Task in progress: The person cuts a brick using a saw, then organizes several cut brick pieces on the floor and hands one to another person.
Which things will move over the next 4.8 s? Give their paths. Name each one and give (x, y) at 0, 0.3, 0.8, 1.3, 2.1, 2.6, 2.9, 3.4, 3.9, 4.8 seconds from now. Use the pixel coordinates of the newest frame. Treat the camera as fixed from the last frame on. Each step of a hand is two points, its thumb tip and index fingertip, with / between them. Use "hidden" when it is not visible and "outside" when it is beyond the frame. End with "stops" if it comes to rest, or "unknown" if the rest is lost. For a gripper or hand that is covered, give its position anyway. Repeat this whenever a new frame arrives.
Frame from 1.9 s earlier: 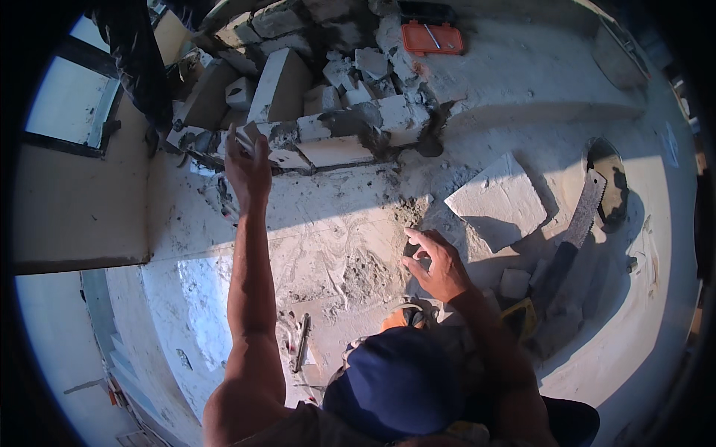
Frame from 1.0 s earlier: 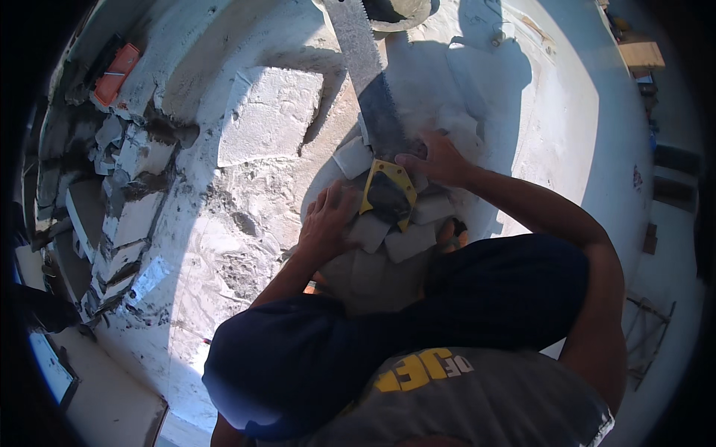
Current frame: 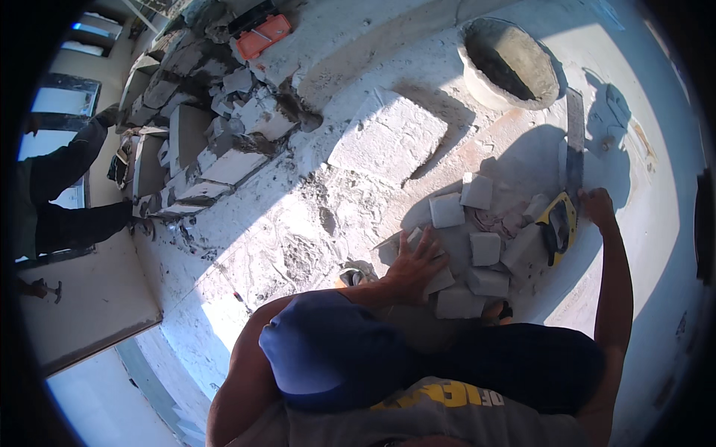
hand saw with yellow and black handle: (573, 179) (556, 166) stops
square white brick piece: (446, 210) (446, 210) (394, 228) (124, 174) hidden hidden hidden hidden hidden hidden
square white brick piece: (477, 191) (477, 191) (477, 191) (449, 213) (422, 229) (354, 175) (224, 78) (215, 95) (212, 92) hidden
angular white brick piece: (434, 274) (387, 258) (383, 260) (377, 262) stops
left hand: (425, 295)/(445, 255) (428, 290)/(441, 252) (390, 254)/(382, 208) (134, 168)/(125, 179) (413, 232)/(411, 219) (319, 207)/(309, 201) (316, 213)/(292, 201) (325, 212)/(302, 199) (323, 214)/(302, 200) (194, 118)/(194, 126)
right hand: (581, 189)/(589, 195) (506, 181)/(510, 150) (458, 228)/(452, 189) (462, 232)/(455, 196) (443, 252)/(431, 210) (370, 200)/(363, 154) (243, 92)/(227, 60) (215, 118)/(218, 90) (212, 87)/(204, 73) (463, 238)/(474, 230)

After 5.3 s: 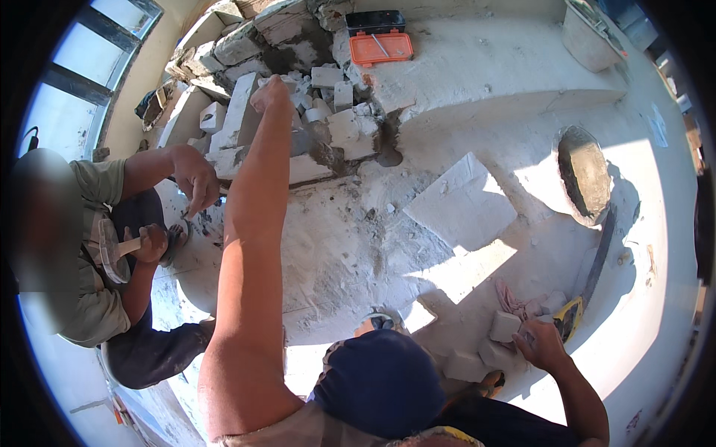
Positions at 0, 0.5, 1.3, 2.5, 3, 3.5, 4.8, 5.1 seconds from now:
chunky white brick piece: (505, 326) (505, 326) (490, 316) (417, 280) (395, 246) (196, 89) (172, 136) (172, 136)
rectangular white brick piece: (464, 365) (464, 365) (467, 366) (353, 238) (351, 229) (351, 229) (370, 196) (282, 140)
left hand: (272, 75)/(266, 89) (420, 273)/(425, 245) (444, 369)/(468, 345) (367, 260)/(334, 244) (366, 254)/(335, 235) (374, 257)/(343, 233) (346, 253)/(331, 247) (347, 255)/(337, 247)
right hand: (514, 338)/(523, 332) (504, 318)/(505, 285) (495, 335)/(497, 299) (432, 305)/(411, 277) (397, 251)/(410, 225) (197, 85)/(232, 56) (366, 205)/(387, 182) (268, 137)/(289, 129)

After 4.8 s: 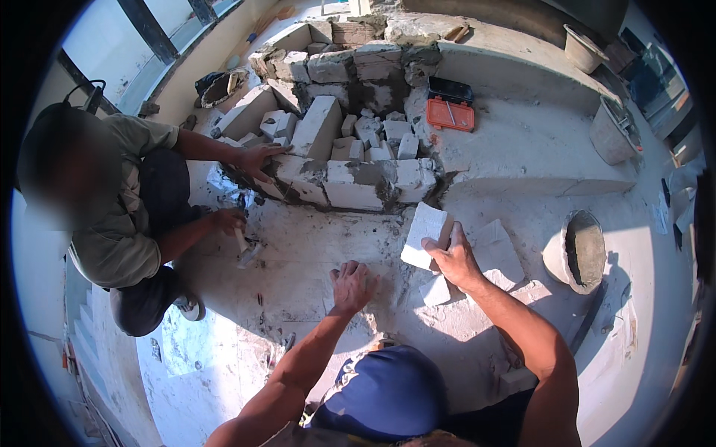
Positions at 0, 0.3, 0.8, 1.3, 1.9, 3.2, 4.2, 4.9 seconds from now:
rectangular white brick piece: (426, 236) (369, 166) hidden hidden hidden hidden hidden hidden
angular white brick piece: (435, 291) (435, 291) (435, 291) (435, 291) (440, 290) (347, 139) hidden (368, 147)
flat white brick piece: hidden hidden hidden hidden (426, 391) (426, 391) (459, 355) (475, 341)
left hand: (383, 280)/(371, 272) (381, 283)/(374, 274) (384, 281)/(376, 271) (384, 291)/(365, 264) (441, 296)/(430, 265) (362, 112)/(344, 101) (442, 368)/(473, 344) (477, 345)/(477, 328)
right hand: (425, 242)/(442, 229) (363, 160)/(376, 159) (375, 231)/(379, 208) (502, 330)/(509, 304) (497, 361)/(503, 339) (535, 376)/(545, 360) (535, 356)/(550, 344) (515, 326)/(506, 328)

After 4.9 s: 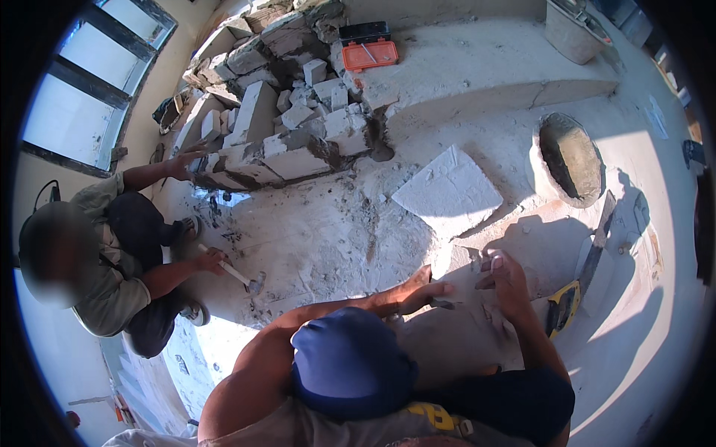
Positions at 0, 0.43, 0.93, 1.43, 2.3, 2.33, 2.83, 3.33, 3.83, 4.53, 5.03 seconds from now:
flat white brick piece: (450, 285) (244, 126) (221, 123) (222, 119) (210, 122) (211, 123) (214, 115) (222, 120) hidden hidden hidden
left hand: (452, 289)/(456, 269) (248, 132)/(250, 129) (229, 106)/(224, 120) (231, 113)/(217, 120) (222, 118)/(210, 126) (218, 121)/(205, 128) (217, 122)/(203, 118) (237, 124)/(233, 130) (273, 144)/(279, 140) (383, 307)/(383, 308) (451, 380)/(441, 380)
right hand: (495, 259)/(488, 264) (527, 318)/(521, 321) (543, 357)/(527, 361) (539, 365)/(523, 370) (535, 361)/(521, 369) (534, 359)/(520, 367) (535, 369)/(521, 376) (538, 377)/(524, 382) (535, 297)/(543, 296) (477, 301)/(465, 286) (452, 233)/(451, 225)

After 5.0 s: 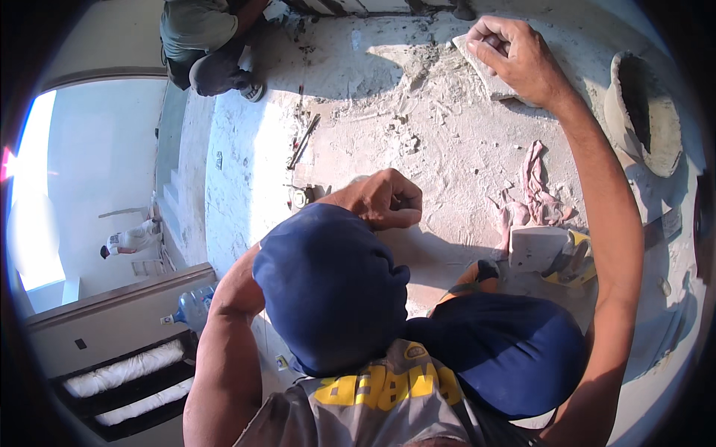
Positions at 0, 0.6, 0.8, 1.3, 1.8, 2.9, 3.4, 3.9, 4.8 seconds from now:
hand saw with yellow and black handle: (640, 238) (640, 238) (627, 251) (619, 246) (623, 262) (651, 252) stops
large grey-white brick block: (537, 248) (537, 248) (537, 248) (537, 248) (537, 248) (436, 129) (453, 128) (443, 126) (453, 118)
small white brick chunk: hidden hidden hidden hidden hidden (531, 195) outside hidden hidden
wedge-shaped white brick piece: hidden hidden hidden hidden hidden (627, 245) (627, 245) (627, 245) (651, 253)
left hand: (418, 222)/(411, 221) (425, 184)/(426, 187) (436, 205)/(439, 204) (407, 167)/(413, 163) (506, 265)/(537, 218) (424, 151)/(427, 103) (443, 151)/(438, 105) (433, 155)/(428, 103) (444, 144)/(437, 99)
right hand: (473, 44)/(477, 42) (593, 175)/(600, 180) (642, 237)/(650, 252) (629, 237)/(642, 262) (622, 250)/(647, 269) (538, 185)/(542, 179) outside (494, 162)/(506, 165) (537, 121)/(548, 79)

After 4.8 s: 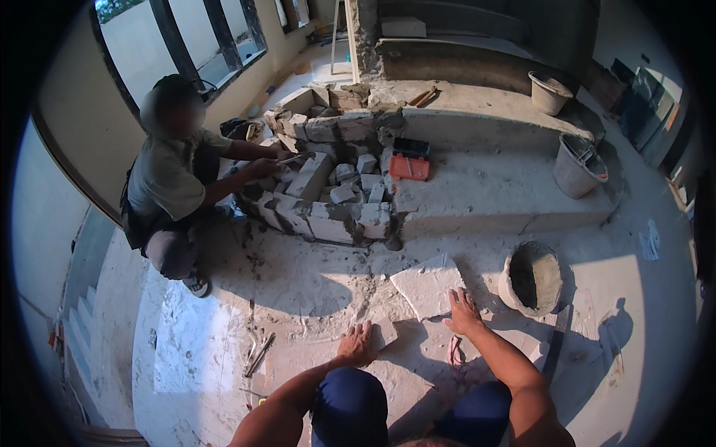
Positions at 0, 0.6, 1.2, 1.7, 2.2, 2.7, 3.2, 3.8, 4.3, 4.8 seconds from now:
large grey-white brick block: (381, 334) (460, 376) (626, 311) (399, 83) (323, 176) (332, 104) (333, 132) (335, 135) (329, 129) (331, 137)
left hand: (378, 355)/(368, 321) (455, 391)/(468, 382) (546, 347)/(489, 386) (394, 92)/(415, 152) (316, 165)/(306, 207) (328, 98)/(323, 114) (319, 124)/(316, 132) (341, 134)/(320, 137) (327, 135)/(313, 120) (333, 129)/(318, 137)
right hand: (444, 321)/(450, 289) (540, 415)/(550, 376) (623, 380)/(632, 245) (408, 136)/(444, 51) (407, 225)/(422, 226) (379, 162)/(386, 176) (364, 116)/(373, 126) (364, 112)/(372, 125) (357, 107)/(365, 120) (363, 119)/(372, 136)

